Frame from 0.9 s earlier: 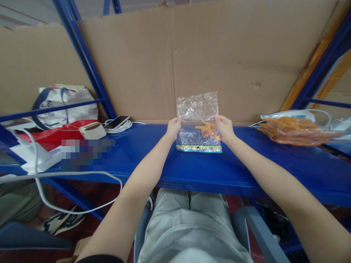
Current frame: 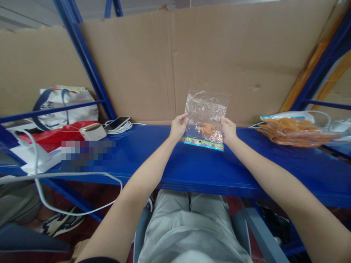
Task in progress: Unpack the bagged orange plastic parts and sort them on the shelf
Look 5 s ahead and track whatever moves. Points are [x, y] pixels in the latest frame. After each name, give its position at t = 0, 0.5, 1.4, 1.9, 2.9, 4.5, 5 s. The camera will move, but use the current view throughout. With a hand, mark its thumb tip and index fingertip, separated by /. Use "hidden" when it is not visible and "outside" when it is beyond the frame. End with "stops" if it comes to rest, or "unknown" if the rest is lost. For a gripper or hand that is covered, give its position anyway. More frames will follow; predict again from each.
clear plastic bag with colorful header: [206, 121] [207, 119] [207, 122] [214, 116] [139, 124] stops
left hand: [190, 117]/[188, 113] [192, 122]/[193, 115] [188, 122]/[190, 114] [206, 139]/[219, 132] [140, 128]/[140, 132] [174, 109]/[175, 109] [171, 121]/[171, 120]
right hand: [218, 113]/[217, 119] [219, 111]/[219, 119] [220, 112]/[219, 119] [231, 112]/[226, 116] [201, 139]/[197, 136] [281, 127]/[268, 123] unknown

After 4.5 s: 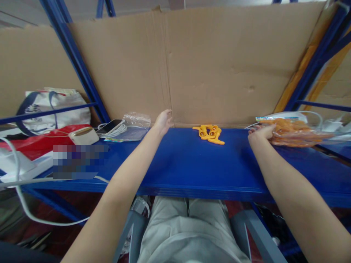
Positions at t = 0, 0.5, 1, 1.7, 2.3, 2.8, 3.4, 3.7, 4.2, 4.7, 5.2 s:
clear plastic bag with colorful header: [291, 128] [287, 128] [284, 129] [238, 123] [196, 134] [199, 135] [190, 131] [191, 133] [192, 133] [195, 131] [195, 129]
bunch of orange plastic parts: [287, 128] [285, 128] [282, 129] [237, 123] [193, 135] [197, 135] [189, 132] [190, 133] [191, 133] [195, 131] [195, 129]
left hand: [170, 112]/[171, 111] [166, 123]/[167, 122] [164, 120]/[165, 117] [165, 121]/[167, 120] [174, 127]/[175, 123] [183, 144]/[188, 134] [186, 145]/[181, 137] [185, 143]/[183, 133] [178, 133]/[182, 129] [188, 138]/[194, 132] [180, 131]/[186, 129]

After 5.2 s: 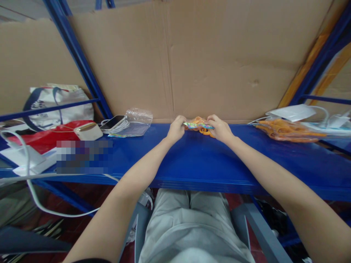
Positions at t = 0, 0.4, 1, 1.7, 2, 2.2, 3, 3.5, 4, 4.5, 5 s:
clear plastic bag with colorful header: [197, 124] [199, 123] [196, 121] [199, 123] [197, 122] [194, 122] [195, 126] [195, 124] [199, 118] [201, 101] [206, 108]
bunch of orange plastic parts: [197, 124] [198, 124] [195, 124] [196, 125] [195, 124] [192, 124] [194, 127] [193, 127] [196, 129] [193, 130] [193, 130]
left hand: [181, 126]/[187, 125] [190, 126]/[191, 123] [184, 121]/[183, 124] [189, 123]/[190, 121] [187, 122]/[190, 124] [185, 119]/[186, 123] [189, 127]/[191, 128] [188, 127]/[186, 126] [192, 128]/[198, 116] [187, 120]/[190, 103] [186, 116]/[195, 106]
right hand: [207, 127]/[202, 126] [208, 119]/[209, 121] [206, 116]/[208, 122] [208, 115]/[209, 119] [206, 115]/[207, 120] [203, 116]/[203, 121] [201, 123]/[205, 125] [201, 122]/[206, 126] [211, 115]/[208, 114] [222, 111]/[209, 103] [237, 96]/[229, 91]

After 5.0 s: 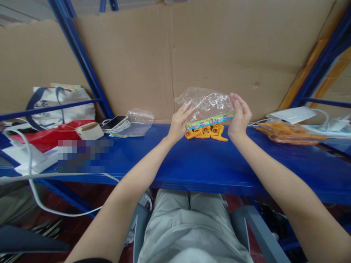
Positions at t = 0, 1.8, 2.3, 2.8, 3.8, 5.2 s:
clear plastic bag with colorful header: [207, 109] [199, 119] [198, 119] [199, 118] [188, 130] [203, 100]
left hand: [187, 117]/[196, 107] [178, 119]/[179, 121] [175, 115]/[176, 120] [173, 116]/[173, 123] [169, 114]/[172, 118] [197, 127]/[208, 115]
right hand: [238, 98]/[231, 93] [213, 109]/[209, 116] unknown

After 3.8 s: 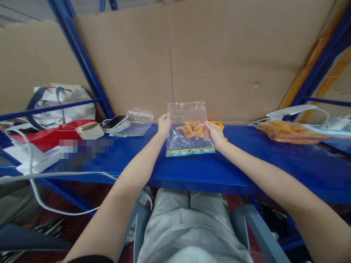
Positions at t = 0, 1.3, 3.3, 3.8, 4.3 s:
clear plastic bag with colorful header: [188, 129] [202, 99] hidden [132, 123] [129, 123]
left hand: [168, 114]/[171, 118] [196, 126]/[208, 115] unknown
right hand: [204, 121]/[200, 125] [218, 107]/[213, 110] [198, 140]/[192, 133] stops

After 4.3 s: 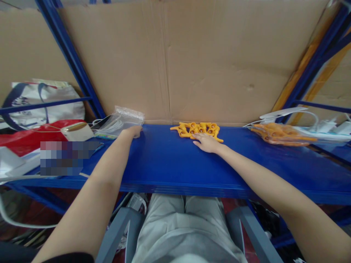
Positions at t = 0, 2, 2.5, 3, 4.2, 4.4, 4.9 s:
clear bag of orange plastic parts: [281, 132] hidden hidden [250, 116] [190, 122] [189, 124] [193, 126]
left hand: [137, 135]/[141, 132] [183, 138]/[179, 136] [191, 139]/[188, 136] [188, 136]/[192, 129] [171, 125]/[176, 112] [175, 127]/[178, 117] [183, 130]/[186, 124]

